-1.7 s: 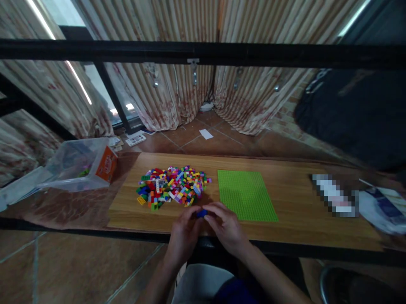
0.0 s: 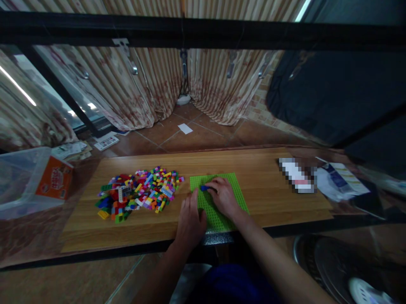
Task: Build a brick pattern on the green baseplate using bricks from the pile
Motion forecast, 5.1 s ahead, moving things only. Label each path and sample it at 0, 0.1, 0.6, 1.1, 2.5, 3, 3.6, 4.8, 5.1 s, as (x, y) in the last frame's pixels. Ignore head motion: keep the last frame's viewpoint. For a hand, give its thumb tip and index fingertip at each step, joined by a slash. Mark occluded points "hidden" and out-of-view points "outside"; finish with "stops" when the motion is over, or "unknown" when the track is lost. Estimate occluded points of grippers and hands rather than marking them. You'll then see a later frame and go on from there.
left hand: (201, 211)/(199, 189) (201, 215)/(201, 192) (206, 205)/(204, 189) (204, 204)/(200, 190) (201, 207)/(204, 201) (201, 207)/(204, 201) (198, 222)/(203, 211) (175, 210)/(181, 212) (179, 208)/(183, 216)
right hand: (208, 189)/(203, 187) (208, 191)/(203, 190) (208, 190)/(203, 190) (202, 175)/(199, 176) (188, 160)/(195, 145) (224, 140)/(226, 140) (120, 178)/(115, 173) (175, 219)/(174, 211) (180, 219)/(181, 210)

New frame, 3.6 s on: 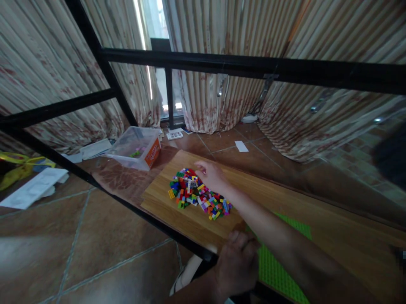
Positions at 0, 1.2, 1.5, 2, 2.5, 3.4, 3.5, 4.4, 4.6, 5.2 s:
dark green brick: hidden (242, 234) (245, 235) (245, 234) (245, 233) (284, 226) (282, 226) (285, 229) stops
red and white brick piece: hidden (225, 231) (228, 230) (238, 240) (237, 235) (231, 215) (231, 215) (225, 224) stops
left hand: (255, 255)/(265, 247) (238, 227)/(240, 233) (241, 227)/(241, 237) (242, 222)/(240, 235) (242, 219)/(241, 232) (238, 217)/(233, 203) (237, 217)/(234, 204) (202, 210)/(200, 199) (192, 211)/(191, 200) (171, 198)/(169, 184)
right hand: (196, 171)/(193, 165) (238, 237)/(237, 228) (242, 240)/(243, 230) (253, 232)/(247, 232) (247, 229)/(244, 227) (284, 231)/(275, 219) (282, 230)/(272, 219) (285, 233)/(279, 226) (287, 232)/(283, 224) (255, 230)/(249, 225)

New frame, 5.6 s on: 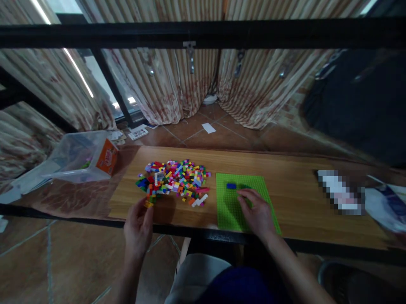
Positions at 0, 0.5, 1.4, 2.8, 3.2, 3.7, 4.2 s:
yellow brick: (149, 203) (223, 211) (206, 198) stops
pink and green brick piece: hidden hidden hidden hidden (172, 199) (188, 224) (191, 232)
left hand: (152, 207)/(147, 198) (220, 209)/(224, 209) (155, 191)/(151, 185) (151, 181)/(151, 173) (168, 199)/(170, 195) (187, 225)/(188, 220) (191, 234)/(193, 230)
right hand: (240, 197)/(236, 194) (226, 219)/(223, 207) (205, 201)/(206, 196) (208, 200)/(207, 197) (191, 209)/(189, 199) (191, 225)/(186, 224) (193, 239)/(188, 232)

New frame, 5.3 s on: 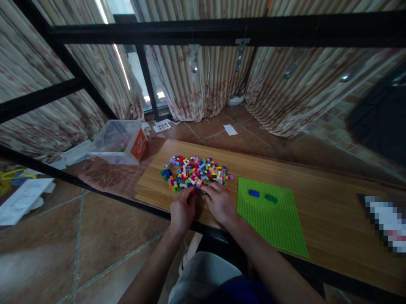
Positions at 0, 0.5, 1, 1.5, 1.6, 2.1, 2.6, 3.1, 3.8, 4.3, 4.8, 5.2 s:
white and grey brick cluster: (185, 171) (185, 171) (180, 170) (201, 181) (205, 181) (218, 192) (218, 203) (209, 196) (204, 190) hidden hidden hidden
left hand: (195, 196)/(196, 189) (190, 190)/(189, 184) (181, 170)/(181, 167) (197, 188)/(198, 180) (202, 189)/(201, 181) (210, 196)/(204, 186) (203, 199)/(203, 194) (198, 188)/(206, 189) (200, 189)/(199, 181) (206, 192)/(203, 180) (200, 184)/(197, 177) (205, 173)/(207, 172)
right hand: (205, 195)/(198, 191) (209, 194)/(203, 185) (212, 191)/(207, 184) (206, 182)/(205, 174) (207, 185)/(206, 178) (203, 208)/(207, 183) (205, 210)/(205, 195) (214, 201)/(218, 189) (221, 187)/(220, 177) (221, 182)/(222, 168) (215, 181)/(217, 165) (216, 178)/(207, 175)

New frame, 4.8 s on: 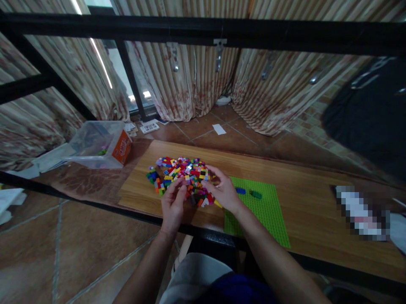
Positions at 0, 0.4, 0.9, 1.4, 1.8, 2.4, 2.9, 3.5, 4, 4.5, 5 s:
light blue brick: hidden hidden hidden hidden hidden hidden hidden (280, 223) (312, 255) (302, 240) (259, 192)
left hand: (187, 186)/(183, 179) (191, 175)/(194, 173) (190, 175)/(194, 173) (191, 171)/(198, 174) (194, 168)/(197, 169) (165, 174)/(169, 168) (166, 171)/(169, 166) (252, 215)/(251, 207) (174, 211)/(165, 201) (189, 210)/(184, 197) (239, 196)/(242, 184)
right hand: (202, 182)/(204, 166) (202, 180)/(194, 177) (193, 175)/(190, 177) (201, 171)/(197, 176) (202, 175)/(199, 173) (210, 178)/(207, 173) (242, 190)/(236, 186) (253, 217)/(247, 208) (283, 240)/(275, 229) (275, 221)/(269, 214) (250, 192)/(246, 188)

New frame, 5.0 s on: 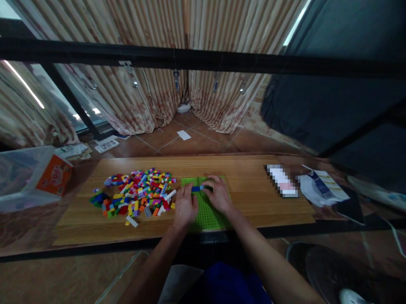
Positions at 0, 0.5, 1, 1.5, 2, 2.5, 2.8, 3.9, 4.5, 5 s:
yellow brick: (173, 205) (173, 205) (173, 205) (173, 205) (173, 205) (173, 205) (173, 205) (175, 206) (202, 193) (202, 192)
left hand: (193, 196)/(195, 184) (195, 199)/(199, 187) (196, 199)/(200, 189) (195, 199)/(197, 185) (197, 199)/(201, 185) (198, 200)/(205, 187) (199, 198)/(204, 188) (160, 231)/(163, 213) (190, 203)/(191, 184) (192, 201)/(198, 180)
right hand: (204, 189)/(201, 187) (204, 190)/(200, 187) (204, 190)/(201, 188) (210, 192)/(209, 185) (208, 190)/(205, 188) (208, 189)/(204, 188) (207, 190)/(205, 188) (176, 210)/(172, 207) (202, 196)/(202, 194) (204, 194)/(202, 193)

